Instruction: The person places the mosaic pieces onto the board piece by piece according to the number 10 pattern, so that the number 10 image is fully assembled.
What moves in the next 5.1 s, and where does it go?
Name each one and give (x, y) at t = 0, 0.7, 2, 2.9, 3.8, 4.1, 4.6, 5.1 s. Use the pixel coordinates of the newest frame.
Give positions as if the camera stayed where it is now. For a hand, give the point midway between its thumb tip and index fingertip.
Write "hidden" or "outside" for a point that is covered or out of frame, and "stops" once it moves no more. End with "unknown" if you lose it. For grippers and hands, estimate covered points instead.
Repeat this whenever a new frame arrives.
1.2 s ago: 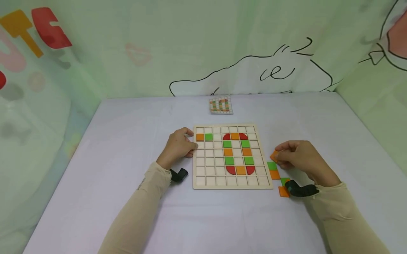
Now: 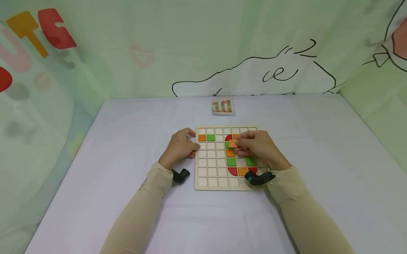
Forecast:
orange square tile: (233, 144) (216, 142) (211, 145) stops
green square tile: (274, 166) (274, 166) (274, 166) (274, 166) (276, 172) (271, 166) (243, 155) (223, 152)
right hand: (245, 140) (227, 138) (223, 140) (283, 163) (284, 171) (280, 163) (254, 152) (235, 148)

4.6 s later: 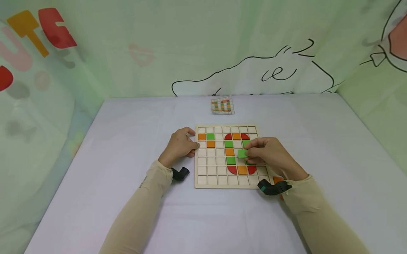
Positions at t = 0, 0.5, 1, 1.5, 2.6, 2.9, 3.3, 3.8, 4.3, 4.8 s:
green square tile: (242, 153) (223, 150) (215, 150) (212, 152) stops
orange square tile: (278, 180) (278, 180) (278, 180) (278, 180) (278, 180) (278, 180) (278, 180) (279, 181) (272, 166) (240, 160)
right hand: (254, 150) (234, 147) (225, 145) (223, 146) (230, 144) (262, 153) (283, 174) (285, 182) (277, 165) (249, 157)

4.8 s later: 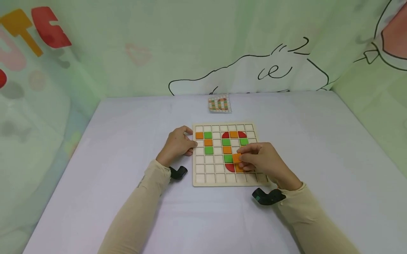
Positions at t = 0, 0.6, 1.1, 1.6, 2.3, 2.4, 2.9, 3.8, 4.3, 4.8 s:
orange square tile: (237, 158) (214, 157) (211, 158) stops
green square tile: (286, 182) (286, 182) (286, 182) (286, 182) (286, 182) (286, 182) (286, 182) (284, 180) (274, 173) (247, 168)
right hand: (247, 155) (225, 154) (222, 154) (220, 155) (231, 150) (241, 150) (293, 170) (291, 179) (285, 171) (257, 166)

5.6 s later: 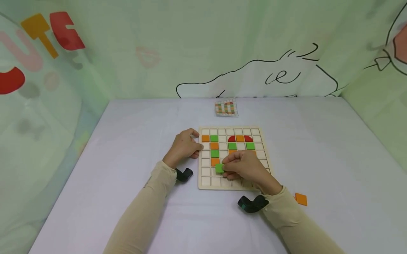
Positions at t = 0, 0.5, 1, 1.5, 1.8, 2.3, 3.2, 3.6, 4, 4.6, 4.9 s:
orange square tile: (290, 199) (290, 199) (290, 199) (290, 199) (290, 199) (290, 199) (288, 199) (280, 193) (261, 185) (239, 177) (228, 174)
right hand: (232, 165) (228, 168) (228, 169) (228, 169) (231, 164) (280, 178) (293, 198) (289, 191) (272, 183) (250, 175) (240, 172)

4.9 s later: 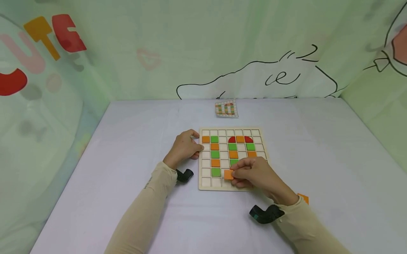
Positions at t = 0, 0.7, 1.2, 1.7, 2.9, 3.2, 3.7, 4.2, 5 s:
orange square tile: (228, 174) (212, 170) (207, 170) stops
orange square tile: (304, 198) (304, 198) (304, 198) (304, 198) (303, 198) (302, 200) (277, 190) (253, 183) (229, 169)
right hand: (241, 172) (223, 167) (218, 168) (218, 169) (307, 197) (306, 201) (287, 188) (263, 179) (240, 167)

